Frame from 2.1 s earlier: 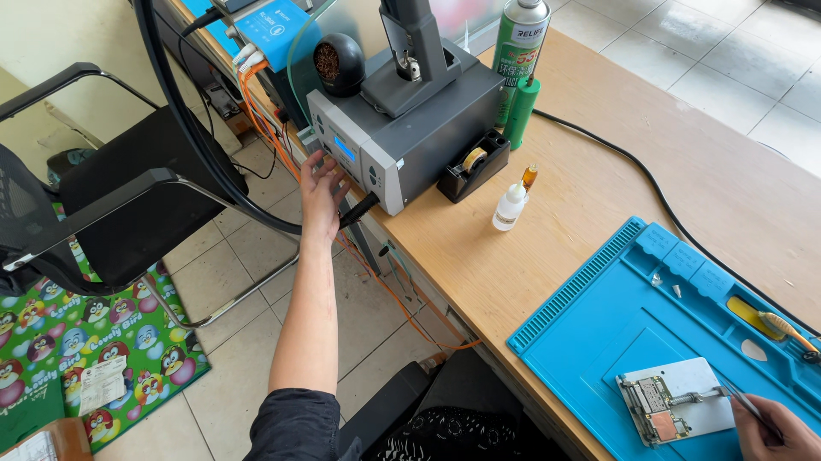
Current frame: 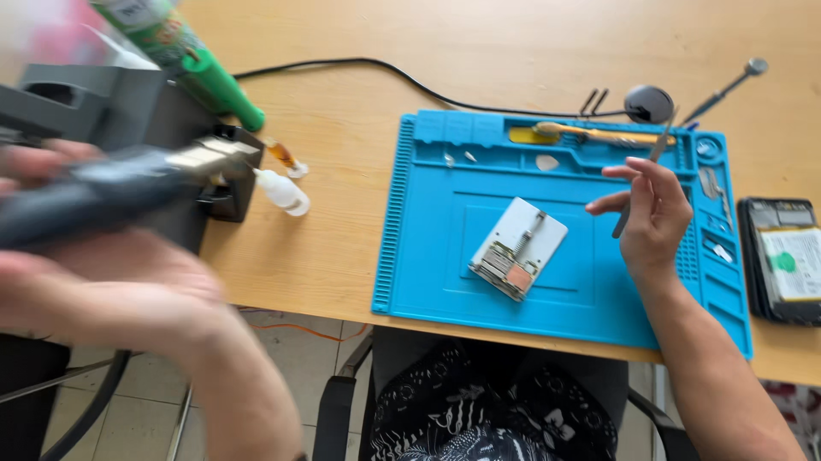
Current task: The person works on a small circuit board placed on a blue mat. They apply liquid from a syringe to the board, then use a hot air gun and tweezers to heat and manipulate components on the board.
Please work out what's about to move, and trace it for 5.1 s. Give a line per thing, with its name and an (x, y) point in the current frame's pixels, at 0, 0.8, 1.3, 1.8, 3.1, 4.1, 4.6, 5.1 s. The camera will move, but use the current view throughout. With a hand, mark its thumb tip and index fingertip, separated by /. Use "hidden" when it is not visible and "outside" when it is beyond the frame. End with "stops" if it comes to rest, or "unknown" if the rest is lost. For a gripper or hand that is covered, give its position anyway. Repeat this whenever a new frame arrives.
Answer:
hot air gun: (90, 199) (345, 154) (394, 170) (404, 183) (381, 172) (404, 168) (404, 168) (412, 172)
metal tweezers: (645, 173) (554, 257) (617, 151) (632, 165) (605, 187) (623, 171) (605, 181) (595, 190)
left hand: outside/(9, 189) (362, 154)/(327, 104) (432, 162)/(407, 114) (447, 170)/(423, 127) (418, 163)/(392, 119) (448, 159)/(416, 115) (449, 162)/(420, 116) (456, 164)/(427, 117)
right hand: (641, 176)/(626, 165) (512, 284)/(536, 257) (596, 145)/(569, 134) (602, 162)/(594, 160) (576, 180)/(576, 164) (590, 175)/(572, 177) (565, 191)/(559, 182) (556, 198)/(549, 187)

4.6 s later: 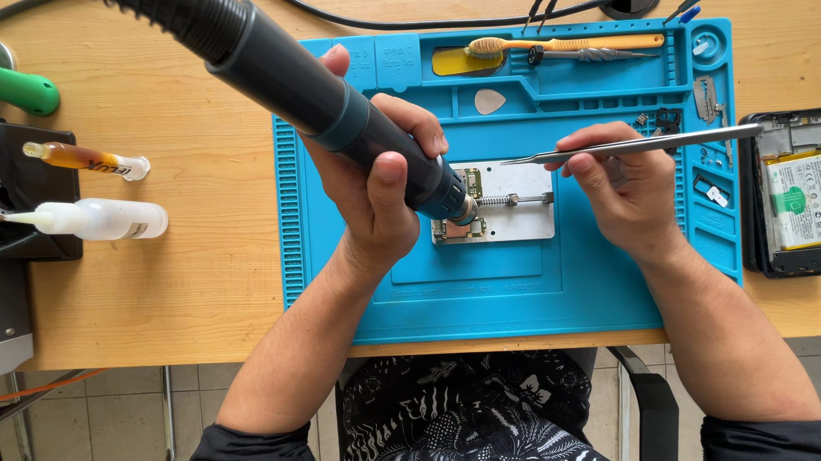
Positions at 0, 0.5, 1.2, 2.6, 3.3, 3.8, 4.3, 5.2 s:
hot air gun: (349, 122) (362, 126) (360, 123) (365, 131) (360, 132) (354, 127) (361, 133) (360, 133)
metal tweezers: (631, 145) (615, 159) (620, 160) (628, 153) (615, 168) stops
left hand: (392, 154)/(342, 61) (402, 157)/(354, 63) (404, 161)/(356, 65) (409, 164)/(361, 73) (402, 164)/(354, 72) (397, 160)/(349, 70) (405, 167)/(356, 73) (402, 168)/(356, 75)
right hand: (572, 160)/(565, 144) (559, 170)/(549, 152) (558, 174)/(553, 161) (575, 152)/(572, 132) (558, 179)/(552, 164) (559, 170)/(557, 157) stops

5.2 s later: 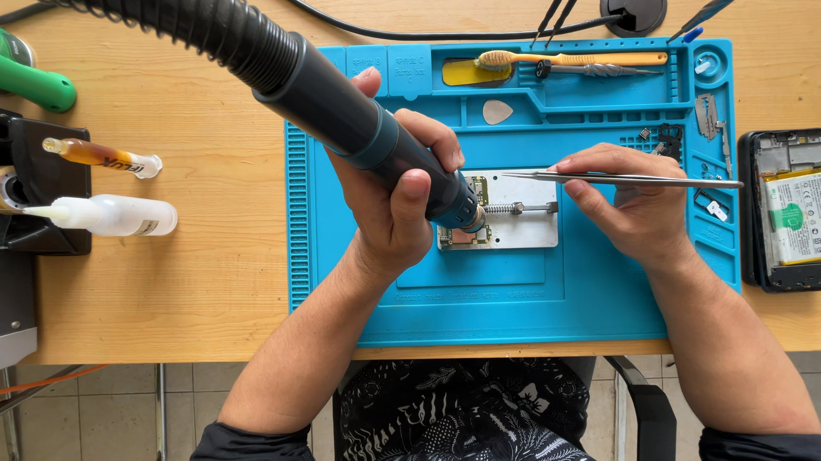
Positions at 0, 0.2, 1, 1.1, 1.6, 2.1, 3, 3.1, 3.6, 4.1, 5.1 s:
hot air gun: (376, 138) (380, 140) (381, 144) (382, 146) (380, 177) (382, 189) (369, 202) (367, 203) (369, 153) (376, 144) (389, 155)
metal tweezers: (622, 179) (623, 180) (623, 178) (623, 177) (629, 152) (635, 139) (609, 146) (609, 147) (623, 142) (650, 130) (639, 136)
left hand: (416, 174)/(374, 82) (419, 176)/(383, 84) (421, 179)/(384, 87) (421, 179)/(382, 88) (415, 217)/(379, 116) (401, 231)/(366, 132) (382, 246)/(348, 137) (381, 249)/(350, 141) (406, 182)/(345, 81) (421, 181)/(364, 77) (432, 190)/(386, 89)
right hand: (567, 180)/(563, 170) (568, 180)/(564, 172) (567, 179)/(563, 169) (566, 180)/(562, 168) (630, 149)/(594, 114) (657, 136)/(609, 101) (627, 141)/(576, 118) (625, 143)/(573, 121) (601, 143)/(602, 125) (608, 136)/(611, 123) (591, 135)/(602, 121)

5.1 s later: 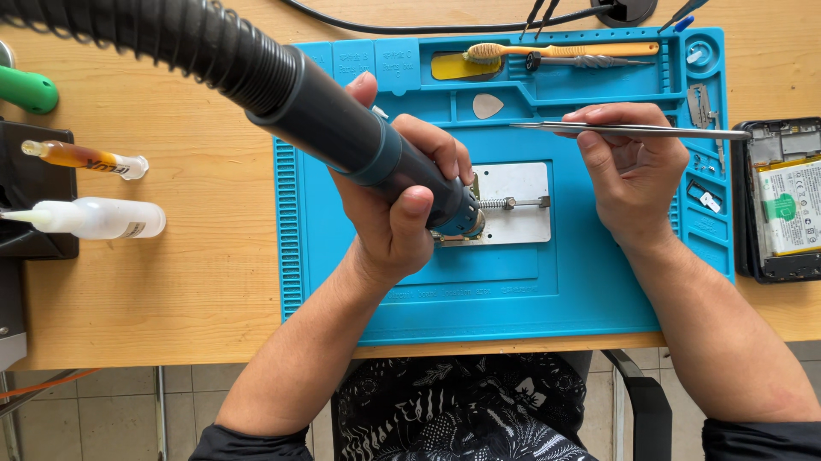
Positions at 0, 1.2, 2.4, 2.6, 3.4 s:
hot air gun: (375, 154) (364, 152) (280, 88) (277, 94) (348, 147)
metal tweezers: (630, 129) (636, 139) (554, 212) (534, 231) (591, 251)
metal holder with circuit board: (491, 204) (491, 204) (487, 229) (468, 248) (479, 254)
left hand: (418, 188)/(370, 86) (412, 186)/(355, 87) (318, 116)/(244, 16) (311, 118)/(237, 18) (386, 178)/(326, 75)
right hand: (582, 129)/(593, 115) (584, 142)/(589, 131) (515, 230)/(516, 225) (506, 243)/(498, 246) (614, 255)/(560, 232)

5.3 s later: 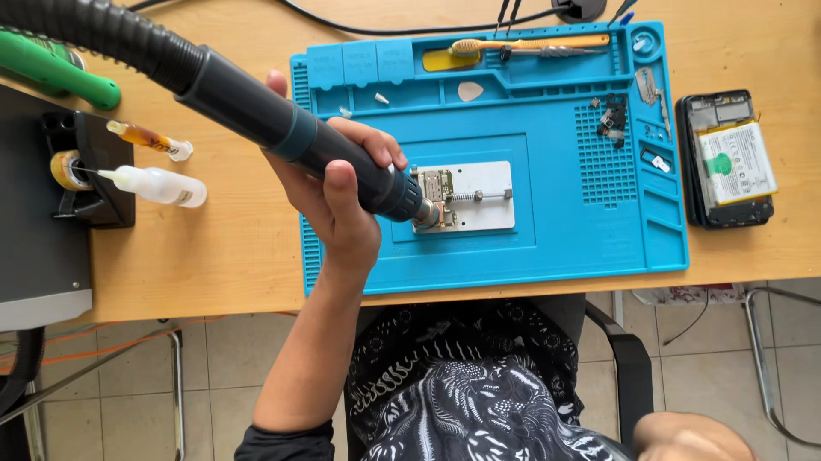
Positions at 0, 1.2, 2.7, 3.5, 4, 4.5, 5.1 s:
hot air gun: (308, 138) (364, 136) (369, 145) (370, 144) (382, 138) (372, 145) (372, 147)
metal tweezers: hidden (512, 198) (518, 197) (519, 197) (554, 201) (538, 209) (546, 206)
left hand: (337, 161)/(271, 84) (392, 157)/(338, 87) (405, 167)/(349, 98) (406, 168)/(350, 92) (418, 164)/(364, 88) (406, 171)/(352, 94) (412, 168)/(359, 97)
right hand: outside/(730, 439) (485, 203)/(481, 190) (493, 202)/(489, 184) (496, 197)/(489, 183) (519, 194)/(517, 169) (505, 216)/(501, 205) (515, 211)/(512, 199)

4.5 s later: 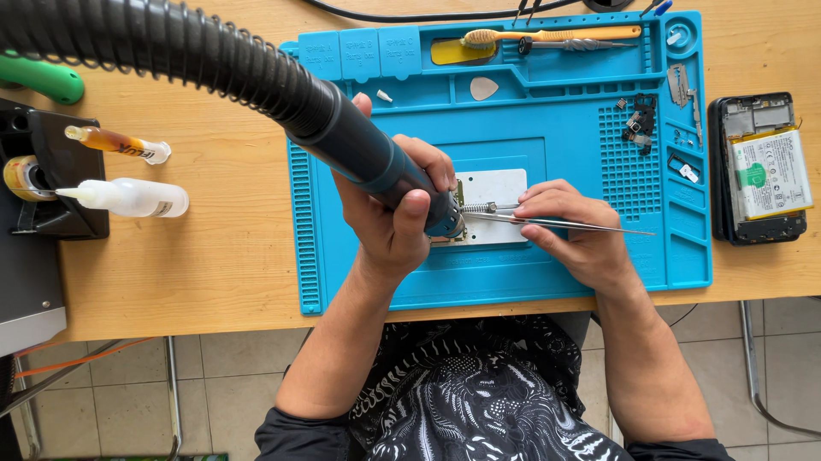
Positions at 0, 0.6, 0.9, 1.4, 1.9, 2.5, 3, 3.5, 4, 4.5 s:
hot air gun: (380, 164) (380, 164) (397, 165) (391, 167) (387, 165) (387, 163) (397, 161) (393, 163) (404, 158) (390, 159)
metal tweezers: (558, 223) (566, 219) (575, 215) (576, 215) (573, 215) (567, 219) (562, 222) (556, 227) stops
left hand: (419, 194)/(356, 102) (426, 190)/(364, 104) (440, 194)/(381, 107) (434, 200)/(375, 110) (432, 193)/(371, 105) (431, 194)/(369, 107) (442, 195)/(383, 105) (437, 196)/(381, 109) (447, 193)/(394, 107) (434, 191)/(376, 103)
right hand: (520, 229)/(517, 217) (531, 223)/(528, 209) (534, 216)/(534, 201) (535, 214)/(535, 201) (532, 217)/(532, 202) (527, 221)/(527, 205) (522, 225)/(521, 210) (517, 231)/(514, 220) stops

